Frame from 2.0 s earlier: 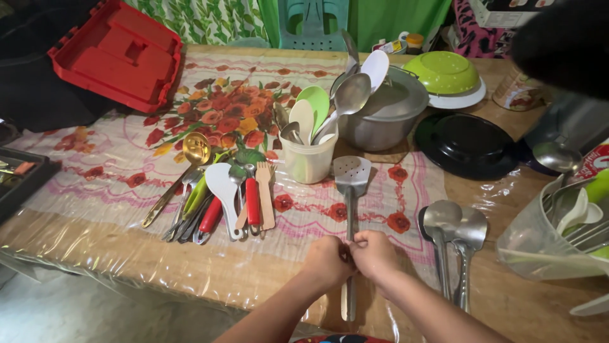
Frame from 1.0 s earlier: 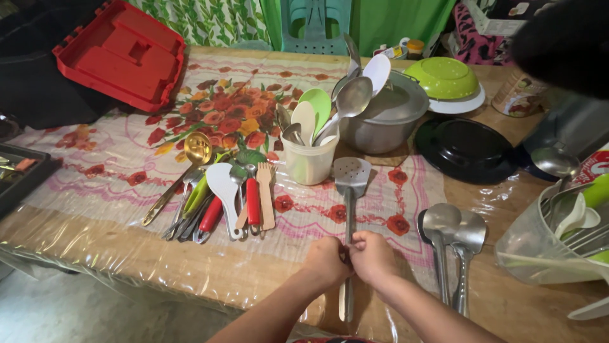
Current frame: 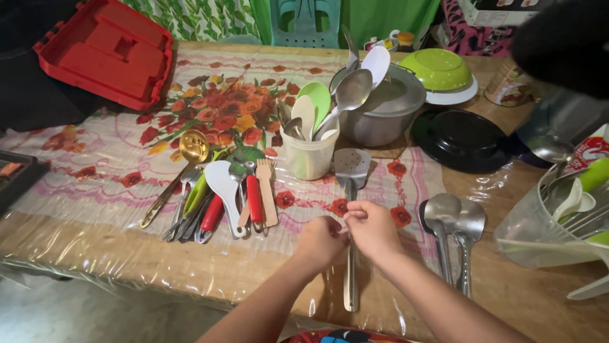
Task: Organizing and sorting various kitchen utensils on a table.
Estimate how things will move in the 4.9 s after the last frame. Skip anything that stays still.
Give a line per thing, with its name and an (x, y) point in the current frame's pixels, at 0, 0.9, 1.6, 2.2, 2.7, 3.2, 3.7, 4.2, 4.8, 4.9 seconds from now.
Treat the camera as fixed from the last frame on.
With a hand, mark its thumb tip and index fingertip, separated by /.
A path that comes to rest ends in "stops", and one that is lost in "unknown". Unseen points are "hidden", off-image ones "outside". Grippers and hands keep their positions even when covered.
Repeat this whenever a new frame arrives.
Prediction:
long solid steel turner: (351, 55) (351, 55) (351, 55) (351, 55) (347, 69) (307, 13) outside (311, 20) (330, 125) (340, 137)
left hand: (347, 236)/(337, 231) (294, 200)/(293, 203) (319, 128)/(316, 128) (333, 86)/(324, 76) (340, 102)/(332, 91) (319, 31)/(315, 33) outside outside/(316, 18) (346, 113)/(335, 125) (355, 131)/(339, 144)
right hand: (350, 217)/(347, 207) (313, 202)/(307, 196) (333, 141)/(331, 138) (342, 114)/(347, 113) (336, 116)/(345, 114) (334, 123)/(347, 119) (351, 104)/(359, 99) (348, 92)/(347, 96) (332, 178)/(347, 168) (337, 193)/(351, 184)

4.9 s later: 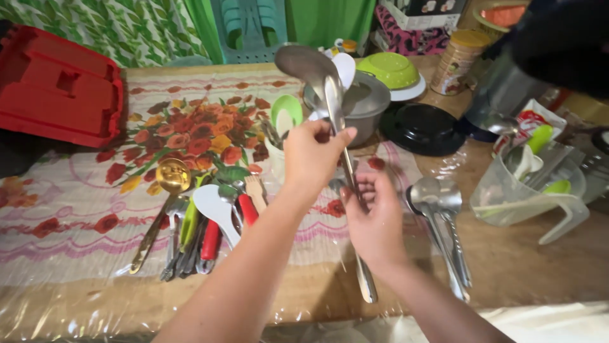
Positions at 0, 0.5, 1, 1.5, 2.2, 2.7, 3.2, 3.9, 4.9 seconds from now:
slotted steel spatula: (331, 184) (331, 184) (331, 184) (331, 184) (357, 181) (360, 181) (351, 195) stops
long solid steel turner: (342, 138) (369, 181) (360, 203) (360, 209) (353, 208) (353, 207) (351, 210) (355, 216) (355, 216)
left hand: (352, 132)/(338, 145) (379, 192)/(370, 192) (376, 218)/(365, 218) (374, 215)/(364, 213) (365, 214)/(342, 200) (363, 215)/(346, 204) (359, 216)/(342, 205) (336, 175)/(331, 175) (319, 123)/(318, 124)
right hand: (342, 190)/(354, 180) (377, 231)/(384, 222) (377, 243)/(373, 234) (369, 235)/(373, 234) (359, 233)/(360, 235) (360, 233)/(366, 233) (364, 228)/(365, 224) (351, 186)/(349, 185) (327, 124)/(327, 121)

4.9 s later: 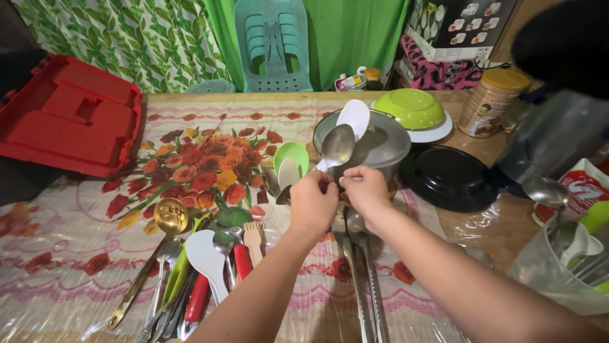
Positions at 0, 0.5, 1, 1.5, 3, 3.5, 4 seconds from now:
red-handled serving spoon: (242, 255) (242, 255) (242, 255) (246, 254) (241, 265) (285, 283) (360, 282)
left hand: (332, 183)/(330, 182) (335, 189)/(335, 189) (256, 274)/(228, 270) (251, 266)/(240, 275) (203, 309)/(235, 338) (251, 327)/outside outside
right hand: (342, 179)/(342, 175) (340, 172)/(338, 172) (335, 226)/(333, 220) (318, 257)/(314, 255) (217, 298)/(223, 292) (260, 322)/(269, 312) (354, 311)/(360, 300)

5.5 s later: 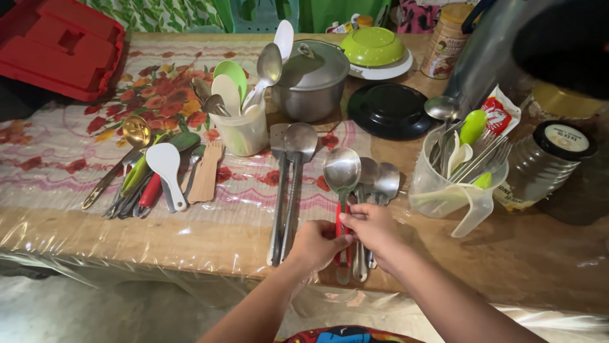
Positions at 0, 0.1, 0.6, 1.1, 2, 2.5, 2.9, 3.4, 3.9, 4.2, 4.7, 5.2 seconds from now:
red-handled serving spoon: (342, 210) (340, 210) (322, 202) (264, 197) (203, 197) (183, 202) (187, 206) (191, 205) (177, 205) stops
red-handled serving spoon: (152, 189) (152, 189) (152, 189) (152, 189) hidden hidden (98, 193) (94, 191) (90, 189) (94, 175) (103, 170) (96, 165)
small steel spoon: (193, 167) (193, 167) (193, 167) (193, 167) (193, 167) (193, 167) (193, 167) (193, 167) (193, 167) (193, 167) (193, 167) (149, 148)
white rice paddle: (167, 170) (167, 170) (167, 170) (167, 170) (155, 160) (114, 159) (115, 161) (114, 161) (125, 172) stops
wooden forks: (206, 173) (206, 173) (206, 173) (206, 173) (195, 158) (156, 154) (153, 158) (148, 167) (159, 179) stops
lime green handled utensil: (137, 172) (137, 172) (137, 172) (137, 172) (139, 180) (94, 183) (83, 174) (72, 162) stops
bunch of steel cutlery: (127, 195) (127, 195) (127, 195) (127, 195) (128, 189) (93, 199) (80, 202) (78, 195) stops
gold ladle: (128, 151) (128, 151) (128, 151) (128, 151) (128, 151) (98, 150) (87, 147) stops
left hand: (351, 239)/(345, 238) (351, 239)/(342, 239) (332, 233)/(324, 227) (235, 202)/(229, 190) (185, 181)/(187, 164) (144, 182)/(146, 163) (141, 184)/(135, 158) (120, 185)/(115, 171) (70, 181)/(69, 177) (89, 184)/(88, 187) (97, 188)/(101, 185) (105, 181)/(97, 186)
right hand: (342, 216)/(342, 213) (341, 217)/(341, 214) (318, 212)/(326, 204) (262, 212)/(272, 205) (204, 209)/(219, 204) (188, 213)/(198, 210) (193, 215)/(203, 213) (197, 211)/(208, 211) (181, 196)/(197, 183) (130, 206)/(135, 199) (120, 207)/(127, 202) (126, 211)/(131, 206)

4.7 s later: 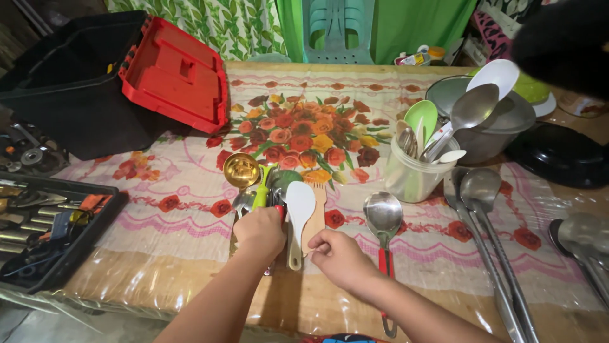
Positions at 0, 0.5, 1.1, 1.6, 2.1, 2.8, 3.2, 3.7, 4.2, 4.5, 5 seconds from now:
red-handled serving spoon: (278, 212) (277, 207) (275, 199) (266, 190) (307, 199) (367, 233) (388, 249) (412, 264) (402, 258) (412, 258) (409, 258)
small steel spoon: (287, 181) (287, 177) (286, 161) (322, 225) stops
left hand: (273, 231)/(271, 227) (287, 224)/(273, 229) (281, 214)/(264, 212) (276, 203)/(263, 211) (312, 221)/(320, 230) (359, 253)/(371, 262) (381, 272)/(386, 285) (416, 275)/(396, 275) (404, 278)/(381, 260) (405, 273)/(383, 258) (401, 278)/(374, 254)
right hand: (312, 256)/(312, 249) (321, 261)/(319, 255) (328, 273)/(325, 267) (324, 260)/(320, 255) (334, 223)/(331, 225) (362, 225)/(357, 226) (382, 242)/(378, 246) (403, 254)/(400, 264) (390, 248)/(390, 260) (398, 255)/(400, 263) (395, 257)/(403, 256)

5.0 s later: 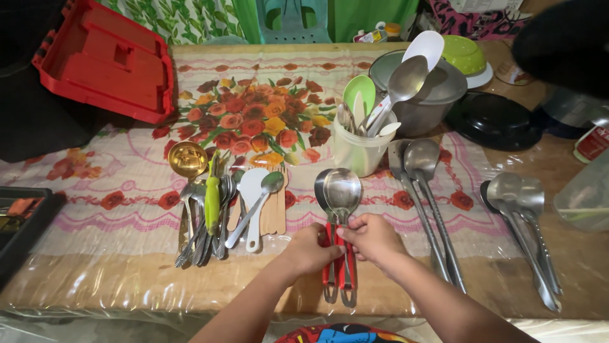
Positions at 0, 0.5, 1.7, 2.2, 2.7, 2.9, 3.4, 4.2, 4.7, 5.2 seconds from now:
red-handled serving spoon: (329, 232) (331, 232) (329, 229) (329, 229) (329, 229) (329, 229) (329, 229) (329, 229) (329, 222) (309, 220)
red-handled serving spoon: (344, 232) (346, 232) (345, 226) (345, 226) (345, 226) (345, 226) (345, 226) (345, 226) (345, 221) (324, 219)
small steel spoon: (257, 206) (257, 206) (252, 195) (255, 178) (292, 187) (319, 197) (395, 212) (428, 230) (406, 226) (384, 233)
left hand: (343, 251)/(321, 232) (344, 252)/(326, 235) (254, 210)/(244, 209) (258, 203)/(246, 196) (293, 198)/(294, 203) (316, 206)/(318, 212) (382, 224)/(386, 231) (373, 236)/(363, 226) (357, 236)/(349, 210) (331, 235)/(328, 211)
right hand: (339, 232)/(348, 230) (346, 231)/(351, 232) (295, 222)/(295, 220) (292, 224)/(291, 226) (318, 205)/(313, 209) (339, 213)/(334, 214) (386, 218)/(379, 219) (398, 225)/(395, 227) (383, 224)/(381, 227) (370, 232)/(372, 238)

